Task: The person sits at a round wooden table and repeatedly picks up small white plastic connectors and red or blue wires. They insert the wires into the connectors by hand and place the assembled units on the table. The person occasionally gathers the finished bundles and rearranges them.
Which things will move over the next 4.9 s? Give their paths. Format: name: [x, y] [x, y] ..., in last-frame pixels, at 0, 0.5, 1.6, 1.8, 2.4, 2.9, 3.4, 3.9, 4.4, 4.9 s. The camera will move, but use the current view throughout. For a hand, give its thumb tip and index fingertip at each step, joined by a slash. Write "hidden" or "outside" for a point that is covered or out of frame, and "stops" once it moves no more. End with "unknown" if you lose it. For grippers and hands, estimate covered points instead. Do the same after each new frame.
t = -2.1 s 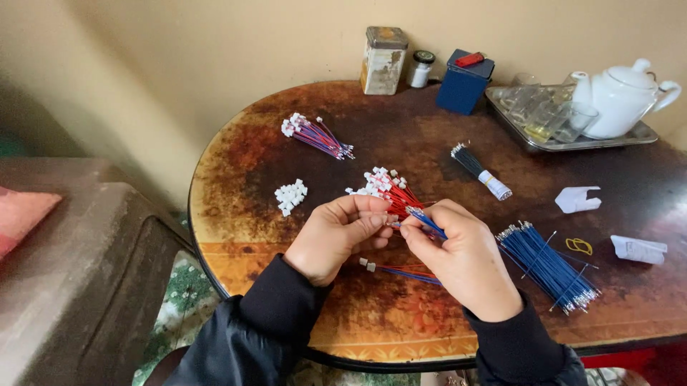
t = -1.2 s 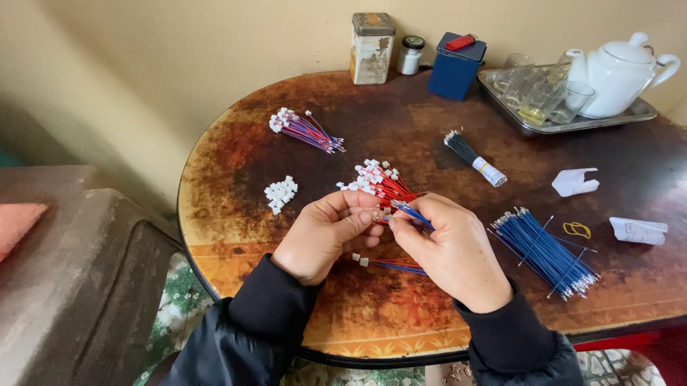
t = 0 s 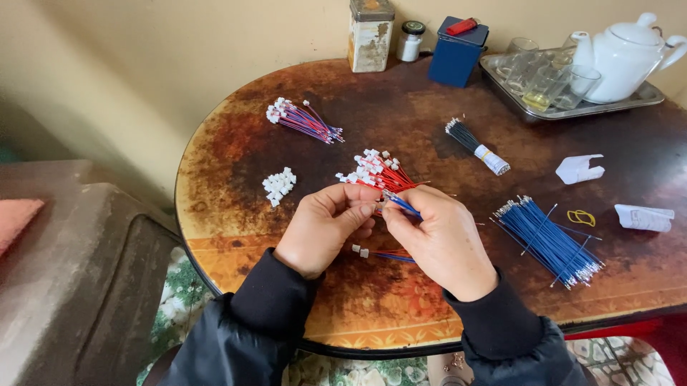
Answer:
handful of blue wires: [404, 205] [402, 209] [484, 161] [483, 163] [441, 184] [401, 205] [408, 197] [415, 199] [418, 200] [410, 203]
red wire with white connector: [379, 207] [378, 209] [391, 251] stops
red wire with white connector: hidden hidden hidden [417, 216] [396, 198] [383, 206] [381, 205] stops
left hand: [371, 204]/[376, 197] [371, 206]/[377, 198] [406, 218]/[398, 213] [405, 212]/[396, 211] [379, 197]/[383, 187] [379, 202]/[382, 201] [369, 199]/[377, 202] [366, 198]/[376, 196] [367, 201]/[371, 189] [368, 204]/[372, 191]
right hand: [387, 203]/[390, 216] [390, 213]/[391, 217] [473, 167]/[457, 175] [470, 168]/[455, 177] [425, 188]/[417, 199] [384, 209]/[385, 223] [392, 195]/[393, 226] [389, 201]/[391, 209] [394, 204]/[394, 206] [388, 209]/[392, 210]

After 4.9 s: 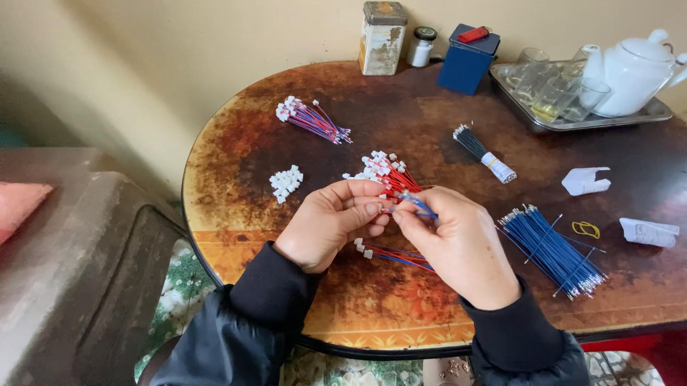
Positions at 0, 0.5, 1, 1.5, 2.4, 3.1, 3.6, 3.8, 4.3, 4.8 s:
handful of blue wires: [423, 206] [429, 200] [418, 201] [411, 202] [508, 164] [432, 203] [430, 205] [434, 206] [423, 210] [427, 204]
red wire with white connector: [388, 209] [389, 208] [384, 210] [384, 207] [397, 239] stops
red wire with white connector: hidden hidden hidden hidden [395, 219] [373, 203] [380, 226] [381, 217] [387, 209] [388, 206]
left hand: [379, 205]/[384, 192] [375, 208]/[380, 190] [375, 208]/[379, 192] [376, 203]/[378, 190] [349, 217]/[354, 210] [358, 203]/[359, 203] [353, 224]/[352, 220] [352, 214]/[349, 209] [382, 208]/[385, 207] [381, 209]/[383, 210]
right hand: [400, 211]/[404, 211] [407, 209]/[407, 209] [400, 211]/[402, 211] [395, 208]/[398, 210] [489, 167]/[483, 177] [404, 209]/[400, 212] [403, 212]/[399, 211] [404, 206]/[405, 208] [397, 214]/[398, 214] [398, 207]/[394, 206]

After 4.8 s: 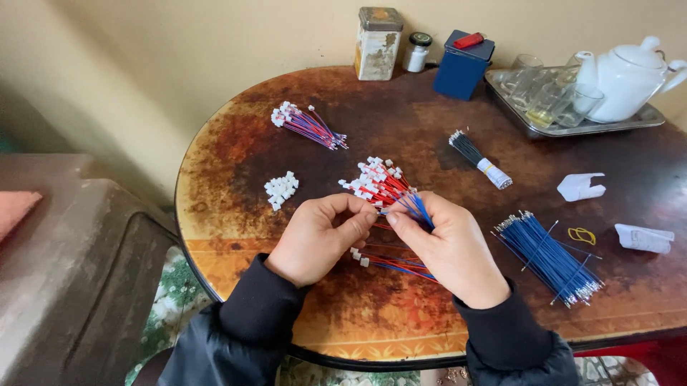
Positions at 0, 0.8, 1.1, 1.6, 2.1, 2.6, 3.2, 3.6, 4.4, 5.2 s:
handful of blue wires: [421, 211] [411, 218] [410, 218] [410, 218] [410, 218] [400, 222] [501, 173] [430, 192] [423, 212] [410, 213]
red wire with white connector: [381, 213] [378, 223] [376, 222] [378, 222] [377, 222] [378, 223] [395, 243] [396, 246] [396, 246] hidden
red wire with white connector: hidden hidden hidden hidden hidden hidden [397, 229] [389, 228] [386, 224] [378, 220]
left hand: [375, 216]/[377, 217] [366, 221]/[371, 199] [364, 220]/[370, 200] [366, 220]/[370, 200] [366, 221]/[370, 200] [370, 224]/[372, 202] [361, 230]/[362, 231] [362, 224]/[355, 228] [370, 216]/[378, 211] [366, 214]/[375, 211]
right hand: [392, 214]/[388, 213] [397, 220]/[399, 219] [394, 221]/[397, 220] [395, 226]/[397, 222] [395, 222]/[396, 223] [389, 225]/[389, 222] [476, 178]/[455, 178] [421, 201]/[432, 224] [402, 222]/[399, 228] [392, 219]/[403, 233]

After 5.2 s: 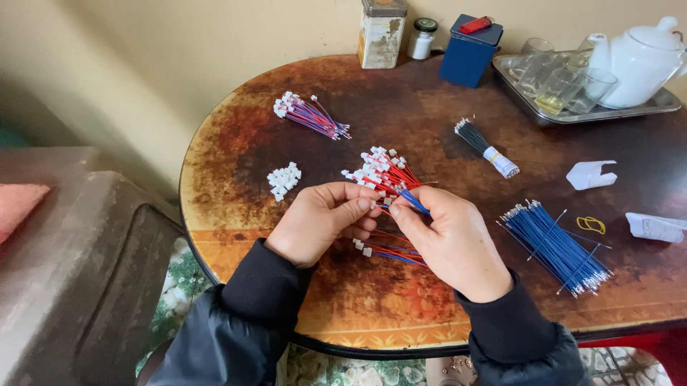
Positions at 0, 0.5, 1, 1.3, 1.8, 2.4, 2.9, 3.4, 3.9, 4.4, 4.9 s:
handful of blue wires: [413, 200] [411, 201] [404, 203] [405, 201] [400, 203] [512, 151] [421, 193] [419, 202] [413, 204] [425, 205] [419, 204]
red wire with white connector: [381, 208] [381, 207] [380, 204] [379, 204] [379, 205] [401, 234] [401, 234] [401, 234] hidden hidden hidden
left hand: [369, 202]/[378, 199] [371, 201]/[378, 200] [371, 199]/[377, 199] [371, 198]/[378, 198] [374, 202]/[379, 202] [351, 203]/[354, 193] [361, 195]/[360, 195] [375, 203]/[379, 201] [378, 207]/[383, 206] [376, 206]/[378, 204] [367, 199]/[372, 196]
right hand: [395, 207]/[406, 221] [397, 206]/[397, 212] [395, 202]/[399, 213] [395, 202]/[397, 215] [390, 202]/[395, 215] [505, 161]/[482, 168] [419, 203]/[418, 209] [401, 211]/[398, 205] [400, 209]/[396, 213] [400, 209]/[399, 206] [396, 210]/[398, 213]

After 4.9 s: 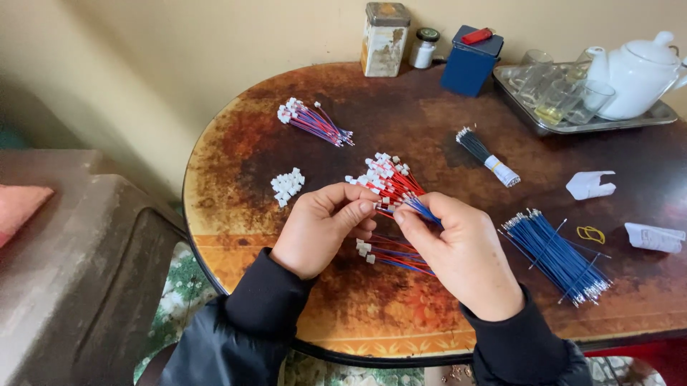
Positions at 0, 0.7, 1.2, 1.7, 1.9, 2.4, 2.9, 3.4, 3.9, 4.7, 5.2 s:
handful of blue wires: [423, 210] [420, 210] [421, 212] [419, 210] [418, 210] [403, 213] [509, 163] [498, 160] [495, 167] [491, 172] [484, 175]
red wire with white connector: [384, 211] [381, 214] [380, 216] [380, 216] [381, 215] [381, 216] [407, 237] stops
left hand: [371, 205]/[376, 202] [368, 210]/[377, 206] [367, 214]/[377, 207] [367, 214]/[377, 206] [366, 214]/[376, 207] [373, 214]/[378, 211] [369, 222]/[375, 220] [377, 200]/[381, 186] [374, 186]/[381, 178] [373, 171]/[377, 169] [374, 174]/[375, 176]
right hand: [400, 216]/[401, 219] [399, 217]/[401, 221] [399, 221]/[396, 222] [396, 221]/[394, 223] [396, 217]/[395, 220] [387, 215]/[390, 224] [488, 168]/[468, 169] [493, 171]/[480, 179] [493, 178]/[479, 185] [487, 182]/[473, 192] [481, 186]/[467, 189]

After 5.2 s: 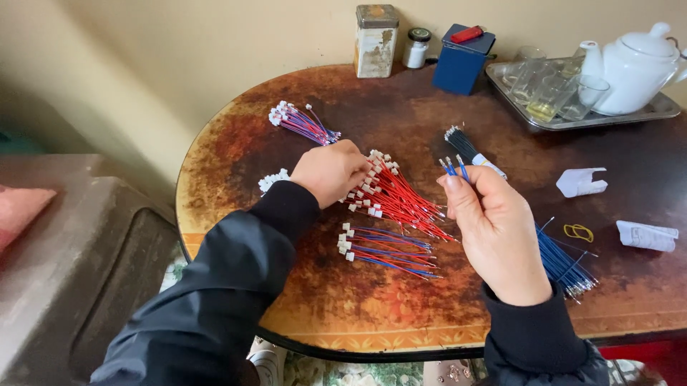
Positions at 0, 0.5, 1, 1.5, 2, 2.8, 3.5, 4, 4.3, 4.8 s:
handful of blue wires: [456, 170] [406, 201] [398, 206] [394, 203] [399, 202] [392, 204] [431, 182] [384, 211] [383, 211] [379, 208]
red wire with white connector: [378, 178] [379, 199] [402, 188] [362, 205] [362, 205] [356, 206] [363, 208] [356, 211] stops
left hand: [361, 172]/[363, 174] [360, 204]/[370, 202] [360, 204]/[369, 206] [355, 207]/[362, 206] [348, 200]/[360, 198] [348, 214]/[355, 198] [343, 205]/[347, 198] [346, 210]/[351, 202] stops
right hand: [452, 181]/[441, 185] [391, 210]/[388, 205] [371, 215]/[375, 207] [371, 210]/[373, 208] [375, 204]/[373, 207] [373, 210]/[378, 213] [404, 188]/[403, 197] [369, 216]/[375, 214] [369, 216]/[371, 216] [372, 212]/[374, 212]

